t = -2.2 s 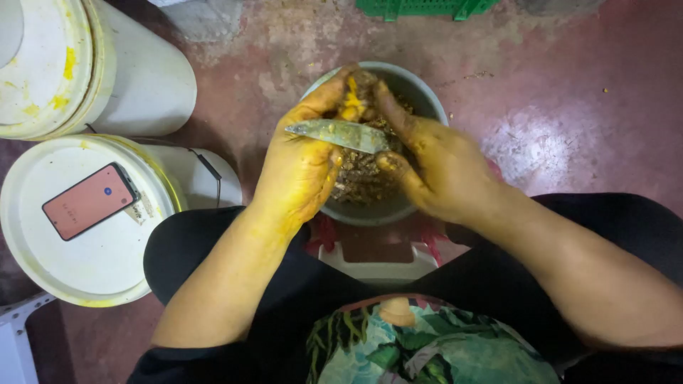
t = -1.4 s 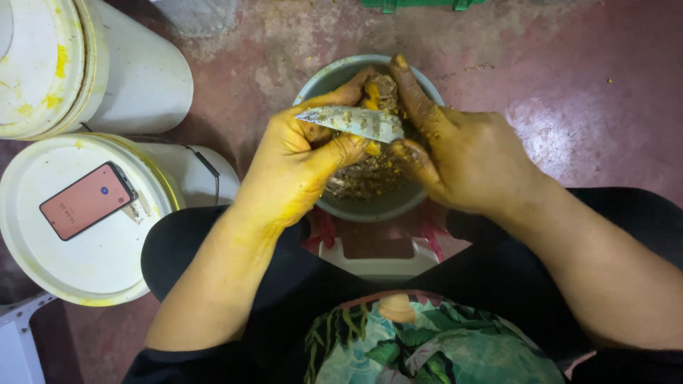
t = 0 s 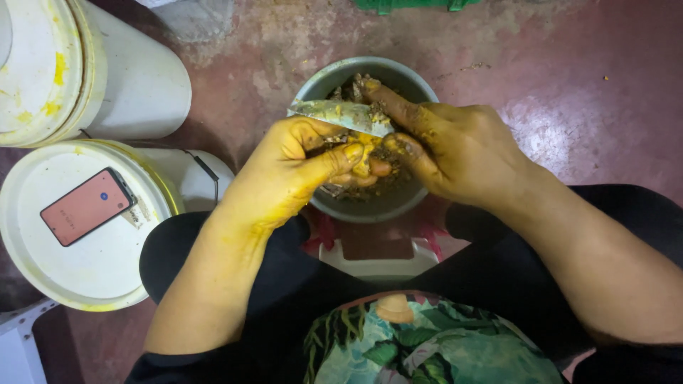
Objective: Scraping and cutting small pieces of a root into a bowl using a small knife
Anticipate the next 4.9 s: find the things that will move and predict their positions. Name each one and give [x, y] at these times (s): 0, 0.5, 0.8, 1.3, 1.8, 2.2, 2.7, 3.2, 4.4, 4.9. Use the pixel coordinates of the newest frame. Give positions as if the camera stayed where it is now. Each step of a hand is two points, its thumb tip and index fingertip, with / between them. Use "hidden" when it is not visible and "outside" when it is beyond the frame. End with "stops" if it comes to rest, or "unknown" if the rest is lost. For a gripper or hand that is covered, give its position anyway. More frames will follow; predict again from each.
small knife: [350, 116] [362, 79] [363, 101] [348, 125] [344, 123] [345, 117] [354, 104] [353, 127] [347, 137] [352, 121]
turmeric root piece: [364, 149] [369, 135] [363, 124] [364, 101] [368, 106] [370, 105] [374, 120] [372, 112] [366, 120] [366, 138]
left hand: [361, 157]/[378, 137] [366, 151]/[375, 108] [357, 124]/[369, 91] [362, 122]/[373, 94] [363, 125]/[366, 75] [364, 125]/[363, 73] [364, 132]/[382, 132] [365, 130]/[378, 105] [351, 122]/[361, 105] [354, 120]/[363, 107]
right hand: [397, 143]/[378, 89] [394, 118]/[385, 89] [401, 136]/[392, 61] [390, 145]/[384, 80] [389, 145]/[383, 77] [390, 145]/[384, 74] [397, 139]/[375, 81] [400, 152]/[382, 84] [405, 158]/[378, 95] [402, 151]/[377, 96]

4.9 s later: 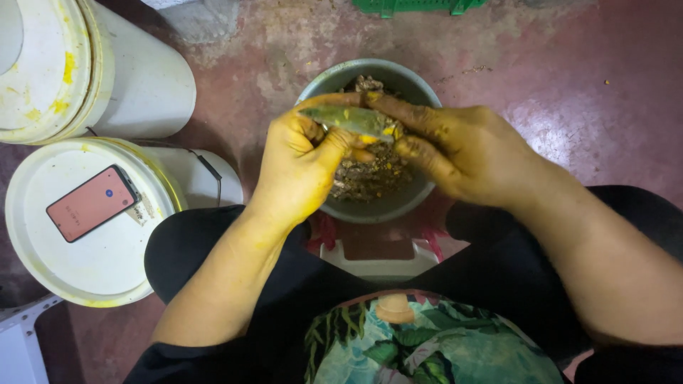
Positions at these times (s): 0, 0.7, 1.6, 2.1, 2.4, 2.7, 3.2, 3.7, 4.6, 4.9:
small knife: [355, 122] [369, 87] [352, 106] [347, 116] [342, 132] [344, 129] [355, 92] [344, 120] [350, 115] [358, 97]
turmeric root piece: [368, 138] [378, 135] [373, 148] [360, 132] [362, 112] [366, 113] [375, 139] [362, 105] [368, 118] [369, 130]
left hand: [357, 121]/[366, 108] [373, 123]/[387, 111] [365, 129]/[373, 117] [352, 125]/[358, 125] [350, 107]/[356, 115] [355, 111]/[377, 100] [366, 121]/[391, 117] [355, 117]/[369, 93] [353, 131]/[344, 153] [356, 122]/[380, 116]
right hand: [404, 151]/[380, 97] [403, 129]/[389, 68] [398, 141]/[380, 84] [387, 145]/[376, 86] [388, 157]/[381, 82] [387, 154]/[383, 80] [404, 131]/[387, 75] [394, 147]/[384, 87] [397, 151]/[385, 79] [400, 141]/[379, 87]

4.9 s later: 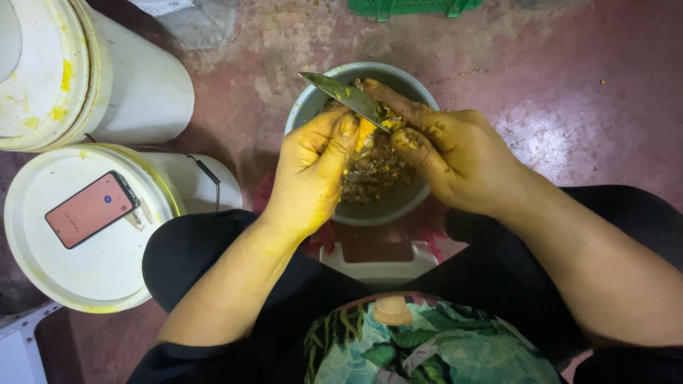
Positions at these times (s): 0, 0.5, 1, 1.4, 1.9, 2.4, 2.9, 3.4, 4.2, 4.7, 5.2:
small knife: [352, 99] [353, 108] [347, 91] [373, 79] [355, 93] [385, 95] [384, 85] [390, 106] [395, 114] [390, 97] [392, 98]
turmeric root piece: [364, 132] [360, 133] [363, 128] [363, 112] [359, 129] [341, 114] [367, 119] [373, 116] [376, 114] [378, 119] [367, 89]
left hand: [350, 124]/[375, 118] [349, 123]/[361, 136] [347, 121]/[351, 116] [362, 127]/[362, 84] [368, 136]/[369, 117] [330, 108]/[333, 88] [363, 98]/[371, 95] [362, 84]/[372, 89] [367, 81]/[377, 83] [364, 78]/[372, 86] [336, 54]/[375, 47]
right hand: [394, 142]/[373, 89] [392, 148]/[372, 84] [386, 137]/[368, 87] [411, 129]/[383, 110] [402, 137]/[383, 87] [410, 145]/[393, 111] [374, 153]/[407, 102] [375, 149]/[403, 103] [382, 137]/[402, 103] [410, 128]/[419, 108] [382, 113]/[419, 113]

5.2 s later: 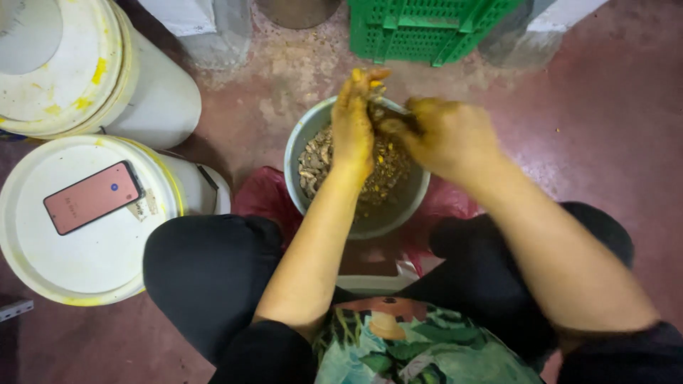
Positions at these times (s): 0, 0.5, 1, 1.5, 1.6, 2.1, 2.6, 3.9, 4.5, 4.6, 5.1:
small knife: [397, 112] [396, 69] [378, 99] [382, 109] [384, 104] [384, 104] [389, 100] [382, 131] [382, 128] [395, 119] [384, 130]
turmeric root piece: [376, 105] [374, 88] [371, 102] [374, 110] [375, 108] [371, 109] [371, 104] [361, 101] stops
left hand: [355, 73]/[384, 73] [369, 62]/[377, 55] [371, 76]/[371, 82] [375, 89]/[374, 91] [375, 85]/[378, 89] [372, 85]/[378, 92] [356, 72]/[370, 78] [302, 70]/[365, 79] [306, 71]/[365, 81] stops
right hand: [388, 123]/[417, 127] [405, 111]/[419, 74] [386, 126]/[399, 94] [382, 132]/[400, 104] [389, 125]/[397, 91] [388, 121]/[396, 93] [397, 119]/[406, 112] [417, 152]/[417, 148] [417, 154]/[415, 141] [413, 145]/[415, 138] [419, 156]/[417, 147]

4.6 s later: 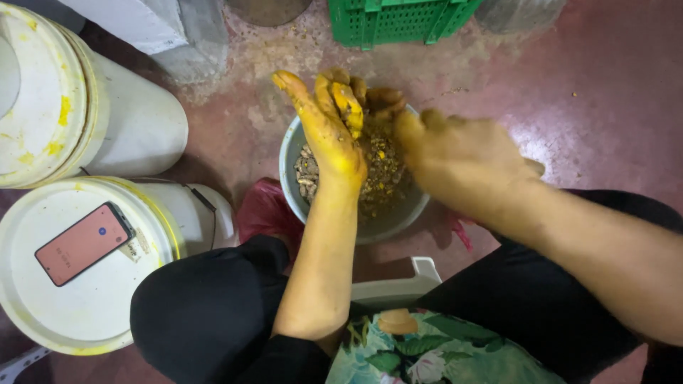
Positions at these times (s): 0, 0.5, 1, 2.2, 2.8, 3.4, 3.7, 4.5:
small knife: [386, 119] [374, 138] [387, 122] [364, 144] [385, 104] [378, 113] [362, 110] [370, 121]
turmeric root piece: [348, 106] [345, 110] [353, 106] [339, 116] [342, 109] [353, 125] [364, 122] [365, 122]
left hand: [273, 83]/[344, 79] [274, 89]/[344, 85] [277, 85]/[351, 80] [328, 73]/[336, 99] [323, 59]/[349, 83] [348, 68]/[362, 95] [361, 70]/[363, 95] [358, 76]/[366, 104]
right hand: [410, 147]/[412, 137] [418, 163]/[415, 152] [408, 145]/[414, 139] [403, 159]/[399, 151] [410, 126]/[409, 102] [384, 138]/[399, 106] [368, 157]/[378, 88] [372, 157]/[399, 114]

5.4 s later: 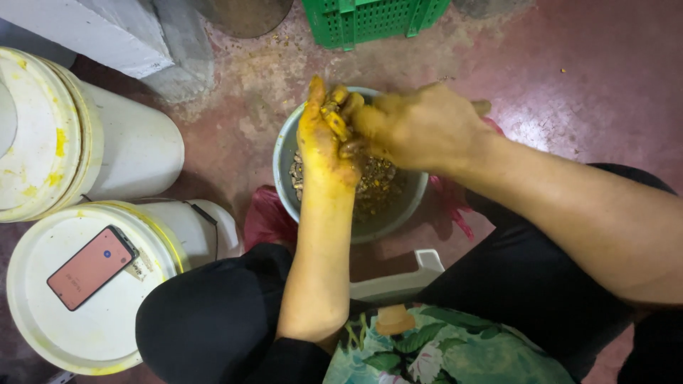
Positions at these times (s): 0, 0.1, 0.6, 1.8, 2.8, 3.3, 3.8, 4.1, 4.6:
small knife: [350, 126] [340, 148] [336, 140] [339, 120] [356, 106] [355, 98] [356, 112] [353, 99] [369, 101]
turmeric root piece: [335, 122] [335, 124] [334, 127] [332, 131] [344, 125] [345, 120] [354, 130] [352, 120] [357, 114]
left hand: [318, 77]/[338, 103] [315, 79]/[333, 110] [325, 77]/[337, 95] [308, 78]/[325, 98] [308, 74]/[337, 99] [318, 64]/[344, 87] [340, 69]/[355, 91] [328, 69]/[343, 93] [331, 66]/[347, 91]
right hand: [360, 151]/[365, 124] [358, 153]/[361, 131] [348, 155]/[361, 129] [346, 157]/[359, 115] [370, 124]/[376, 107] [361, 131]/[374, 95] [363, 148]/[394, 139] [356, 142]/[378, 110] [379, 136]/[394, 102]

